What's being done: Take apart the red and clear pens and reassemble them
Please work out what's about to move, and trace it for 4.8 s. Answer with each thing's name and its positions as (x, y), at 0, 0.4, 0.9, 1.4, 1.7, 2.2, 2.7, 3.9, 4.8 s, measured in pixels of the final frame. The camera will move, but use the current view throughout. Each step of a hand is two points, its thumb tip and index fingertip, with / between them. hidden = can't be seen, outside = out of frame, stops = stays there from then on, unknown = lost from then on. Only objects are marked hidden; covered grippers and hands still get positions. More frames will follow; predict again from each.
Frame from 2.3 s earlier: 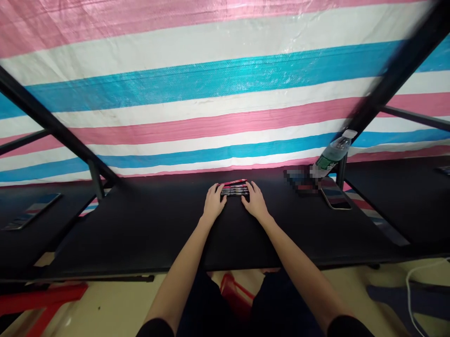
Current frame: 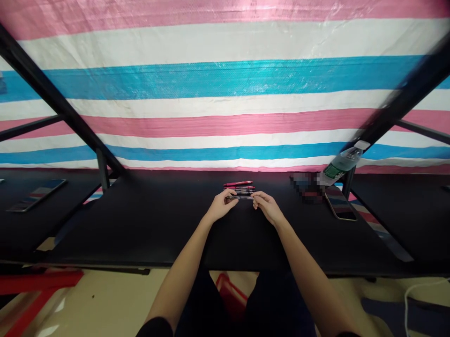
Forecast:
clear pen barrel with clip: (248, 198) (249, 197) (252, 196) (252, 197) (255, 195) (260, 192) (258, 193) (260, 188) (260, 187)
left hand: (237, 199)/(236, 197) (239, 201)/(238, 201) (237, 197)/(236, 205) (239, 199)/(238, 199) (232, 193)/(230, 205) (235, 199)/(236, 200) (229, 194)/(230, 195) (232, 195)/(233, 191) (232, 195)/(230, 190)
right hand: (254, 196)/(251, 197) (257, 194)/(253, 195) (260, 192)/(256, 194) (259, 194)/(255, 194) (263, 192)/(261, 192) (267, 190)/(266, 190) (264, 191)/(264, 191) (264, 190)/(260, 188) (259, 193)/(258, 187)

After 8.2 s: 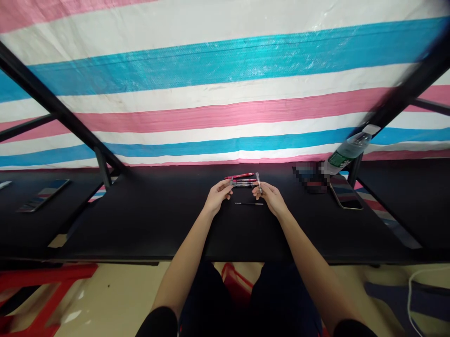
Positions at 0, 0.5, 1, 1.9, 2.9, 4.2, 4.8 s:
clear pen barrel with clip: (259, 183) (259, 182) (260, 183) (253, 192) stops
thin black ink refill: (249, 204) (249, 204) (249, 204) (249, 204) (249, 184) stops
right hand: (260, 183)/(254, 185) (259, 184)/(254, 181) (261, 185)/(256, 179) (253, 195)/(252, 193) (259, 186)/(258, 186) (268, 180)/(262, 181) (265, 182)/(258, 182)

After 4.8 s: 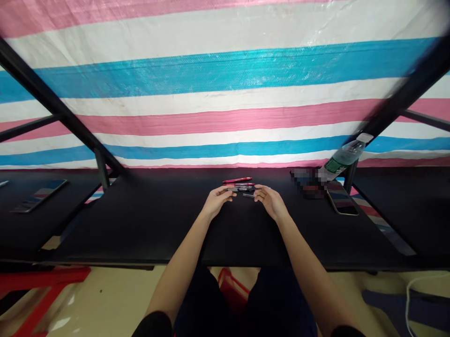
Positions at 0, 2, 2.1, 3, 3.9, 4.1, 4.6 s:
clear pen barrel with clip: (251, 196) (251, 196) (251, 196) (261, 185) (250, 190) stops
left hand: (234, 192)/(235, 188) (233, 191)/(233, 192) (231, 188)/(231, 192) (230, 188)/(229, 187) (233, 188)/(231, 198) (229, 185)/(230, 198) (228, 184)/(231, 198)

